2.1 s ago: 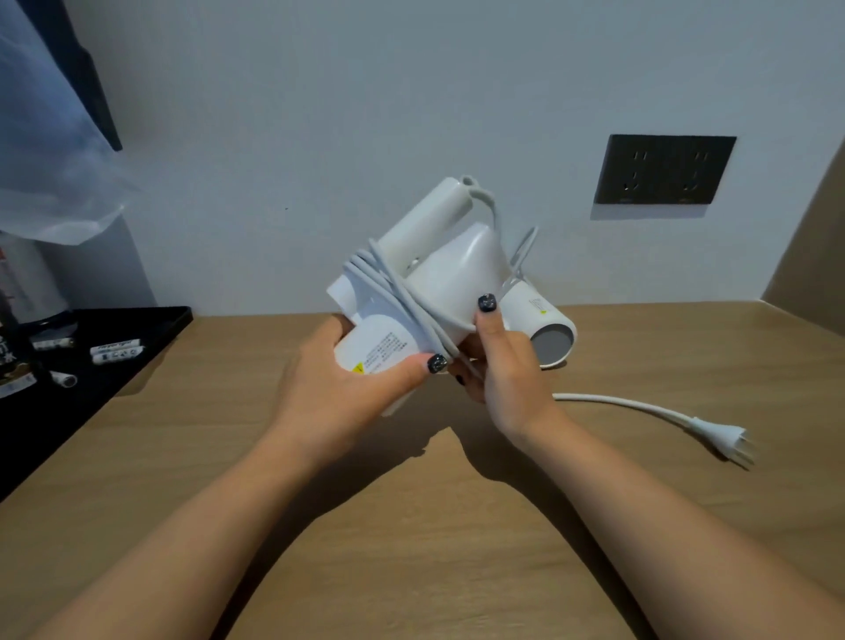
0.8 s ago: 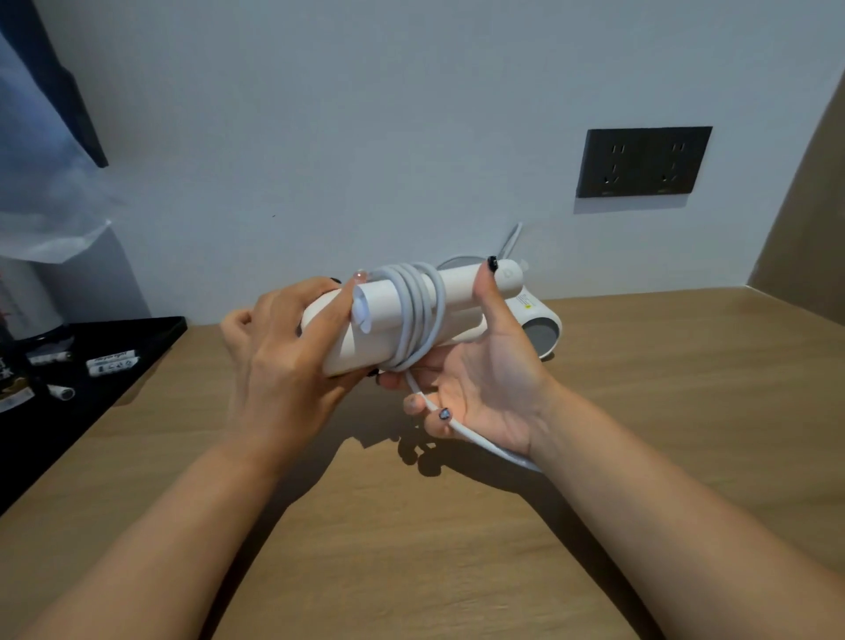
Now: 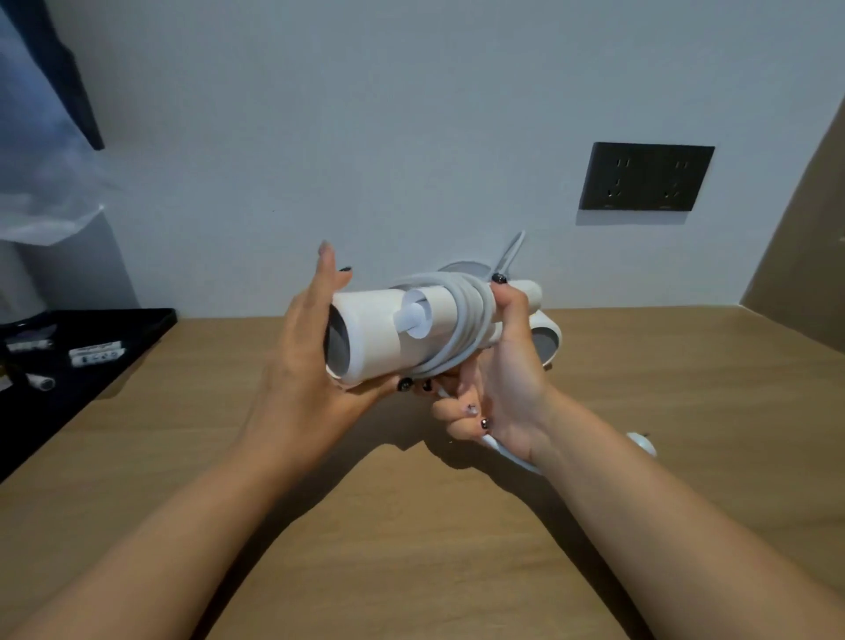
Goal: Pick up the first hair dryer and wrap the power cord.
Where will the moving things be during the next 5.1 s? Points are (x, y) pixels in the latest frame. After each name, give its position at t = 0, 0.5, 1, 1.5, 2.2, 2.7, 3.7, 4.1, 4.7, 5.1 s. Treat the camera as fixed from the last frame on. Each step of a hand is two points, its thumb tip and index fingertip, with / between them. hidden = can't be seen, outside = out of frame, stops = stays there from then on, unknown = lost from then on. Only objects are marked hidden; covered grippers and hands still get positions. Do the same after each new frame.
white folding hair dryer with wrapped cord: (422, 327) (428, 317) (423, 316) (407, 327) (407, 328) (365, 306) (397, 344) (353, 334) (378, 355) (397, 363)
left hand: (409, 378)/(326, 241) (368, 365)/(382, 325) (379, 346)/(367, 320) (365, 351)/(373, 320) (385, 361)/(344, 308) (376, 349)/(298, 268) (423, 417)/(388, 319) (370, 390)/(351, 334) (376, 404)/(387, 362) (406, 419)/(396, 360)
right hand: (493, 285)/(415, 359) (475, 321)/(432, 353) (474, 317)/(422, 349) (434, 409)/(428, 394) (434, 389)/(420, 363) (398, 362)/(414, 402) (389, 355)/(406, 319) (454, 322)/(436, 295) (467, 284)/(459, 305) (469, 291)/(466, 299)

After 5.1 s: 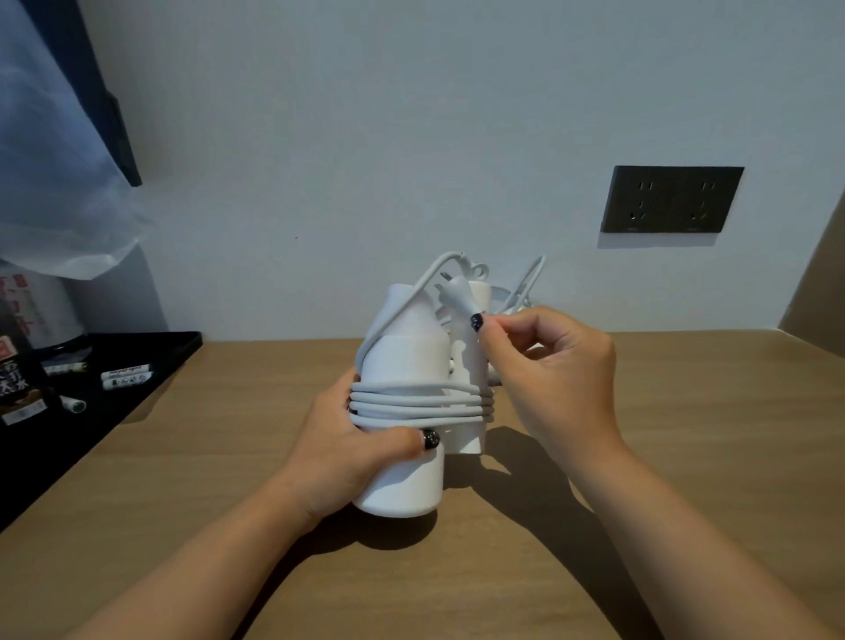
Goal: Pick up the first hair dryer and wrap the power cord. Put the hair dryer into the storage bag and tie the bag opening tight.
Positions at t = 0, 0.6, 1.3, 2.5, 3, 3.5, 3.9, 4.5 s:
white folding hair dryer with wrapped cord: (412, 393) (434, 396) (412, 392) (425, 408) (435, 411) (440, 407) (425, 396) (402, 360)
left hand: (420, 453)/(411, 389) (452, 471)/(434, 368) (433, 462)/(415, 357) (403, 482)/(419, 371) (416, 503)/(431, 367) (446, 468)/(431, 371) (446, 526)/(452, 437) outside
right hand: (485, 320)/(482, 328) (496, 314)/(495, 288) (473, 348)/(448, 303) (485, 371)/(474, 370) (487, 389)/(488, 375) (502, 396)/(499, 383) (549, 466)/(550, 427) outside

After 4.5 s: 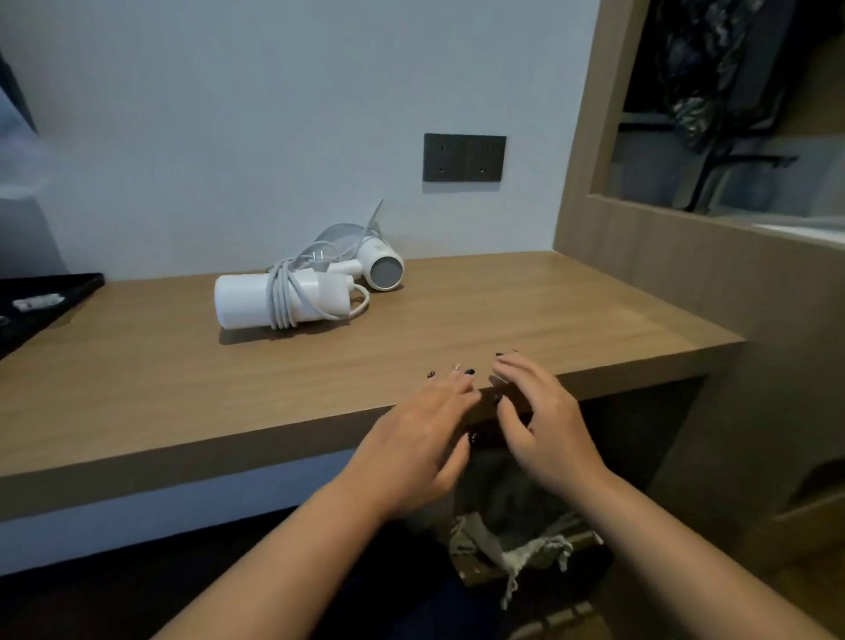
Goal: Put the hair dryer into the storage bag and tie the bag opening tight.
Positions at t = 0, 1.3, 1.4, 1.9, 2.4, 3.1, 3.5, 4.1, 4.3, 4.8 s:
white folding hair dryer with wrapped cord: (284, 297) (284, 297) (284, 297) (284, 297) (284, 297) (284, 297) (284, 297) (313, 304) (312, 305) (336, 313)
beige cloth drawstring bag: (508, 515) (508, 515) (508, 515) (522, 484) (552, 476) (424, 433) (260, 461) (284, 454) (280, 456) (276, 454)
left hand: (468, 438)/(478, 391) (520, 566)/(510, 523) (510, 561)/(505, 529) (507, 482)/(495, 465) (533, 455)/(538, 437) (343, 323)/(343, 332) (191, 281)/(198, 299) (195, 317)/(199, 339) (201, 320)/(201, 341) (212, 317)/(214, 338)
right hand: (499, 400)/(491, 366) (575, 567)/(575, 533) (575, 566)/(574, 532) (567, 526)/(564, 481) (586, 494)/(593, 441) (417, 323)/(437, 308) (274, 313)/(278, 294) (262, 330)/(262, 269) (267, 327)/(270, 269) (312, 331)/(305, 275)

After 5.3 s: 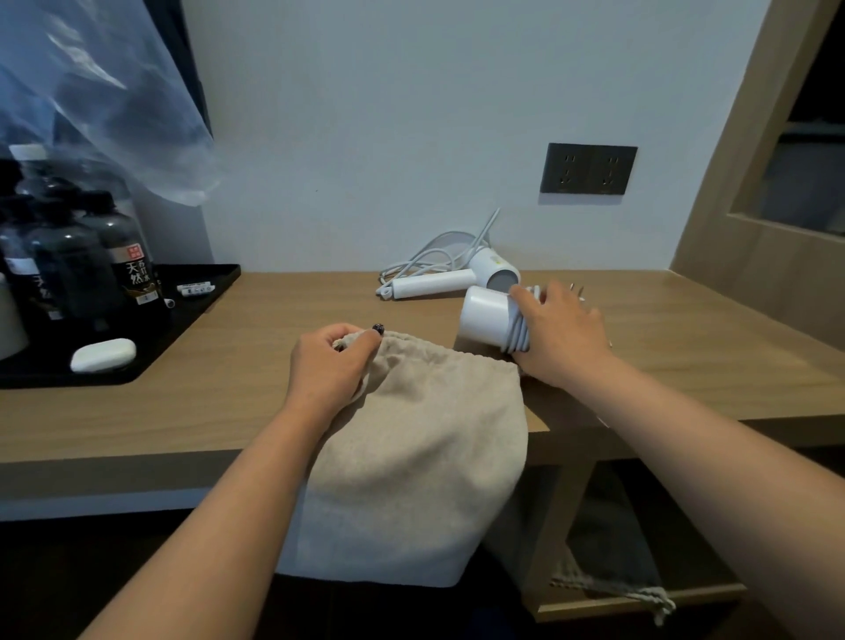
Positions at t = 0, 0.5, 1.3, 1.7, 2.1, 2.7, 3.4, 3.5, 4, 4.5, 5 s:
white folding hair dryer with wrapped cord: (518, 323) (522, 317) (548, 328) (548, 328) (548, 328) (548, 328) (548, 328) (547, 325) (530, 329) (505, 339) (490, 327)
beige cloth drawstring bag: (413, 459) (405, 449) (345, 280) (315, 190) (334, 325) (337, 300) (337, 310) stops
left hand: (379, 333)/(380, 349) (352, 319)/(357, 330) (327, 73)/(295, 80) (270, 112)/(244, 123) (338, 388)/(345, 349) (337, 341)/(338, 320) (400, 360)/(383, 292) (435, 359)/(418, 287) (534, 354)/(494, 271) (507, 326)/(486, 298) (478, 310)/(454, 275)
right hand: (515, 349)/(516, 292) (518, 326)/(519, 287) (400, 146)/(409, 147) (367, 165)/(372, 155) (375, 375)/(373, 358) (366, 334)/(367, 324) (474, 328)/(478, 295) (509, 328)/(527, 290) (585, 306)/(625, 297) (547, 338)/(562, 310) (557, 314)/(550, 307)

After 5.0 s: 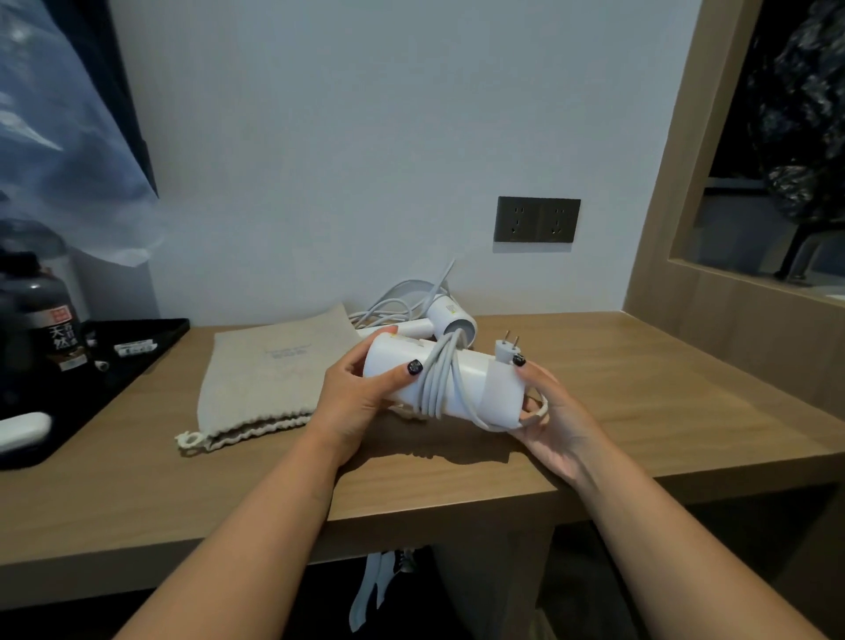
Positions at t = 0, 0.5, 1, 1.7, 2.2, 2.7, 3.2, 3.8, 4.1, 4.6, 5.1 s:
white folding hair dryer with wrapped cord: (446, 380) (429, 394) (437, 423) (444, 468) (456, 483) (449, 423) (380, 418) (333, 398) (327, 400) (337, 386) hidden
beige cloth drawstring bag: (275, 371) (275, 371) (284, 377) (278, 437) (340, 432) (363, 408) (331, 387) (325, 360) (324, 357) (304, 352) (310, 344)
left hand: (424, 372)/(403, 332) (361, 361)/(362, 364) (314, 431)/(313, 429) (358, 384)/(356, 393) (447, 391)/(446, 406) (424, 407)/(432, 405) (364, 471)/(344, 361) (308, 440)/(314, 345) (305, 437)/(316, 345) (303, 425)/(322, 356) (297, 400)/(319, 372)
right hand: (506, 370)/(502, 361) (476, 388)/(484, 365) (494, 426)/(518, 392) (522, 491)/(563, 421) (450, 489)/(520, 442) (412, 435)/(474, 408) (374, 452)/(397, 432) (359, 398)/(354, 390) (354, 399)/(353, 395) (366, 397)/(358, 365) (343, 391)/(328, 378)

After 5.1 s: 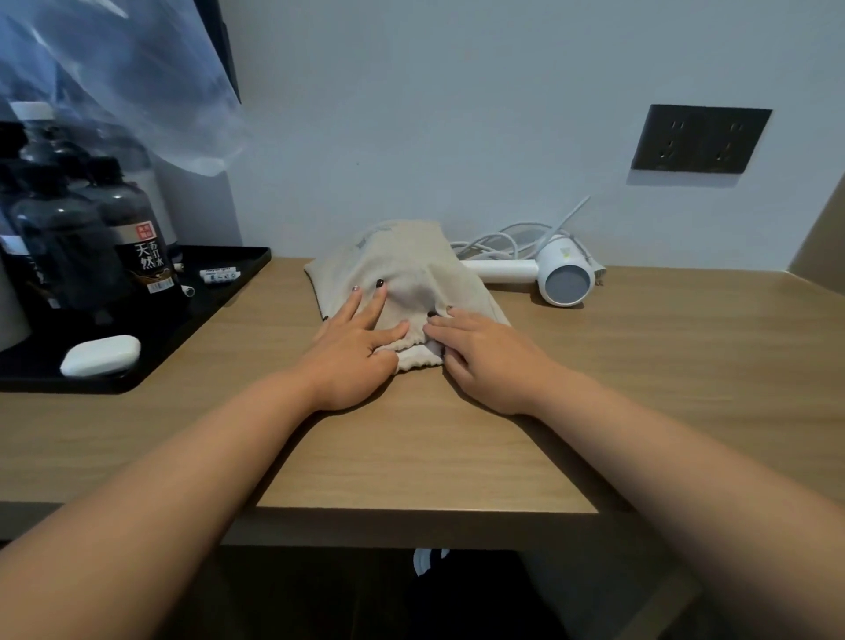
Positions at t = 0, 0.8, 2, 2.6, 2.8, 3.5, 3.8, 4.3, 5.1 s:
beige cloth drawstring bag: (403, 284) (385, 281) (386, 270) (383, 271) (385, 270) (389, 274) (387, 271) (389, 274) (401, 266)
left hand: (392, 349)/(413, 317) (344, 339)/(347, 340) (330, 309)/(322, 352) (344, 293)/(352, 303) (344, 346)/(353, 316) (320, 332)/(304, 365) (290, 336)/(273, 376) (329, 358)/(321, 309) (469, 318)/(477, 274)
right hand: (445, 343)/(424, 325) (436, 329)/(434, 324) (375, 329)/(354, 310) (365, 313)/(357, 313) (386, 323)/(371, 309) (393, 327)/(387, 334) (392, 325)/(387, 331) (411, 345)/(420, 287) (507, 309)/(507, 328)

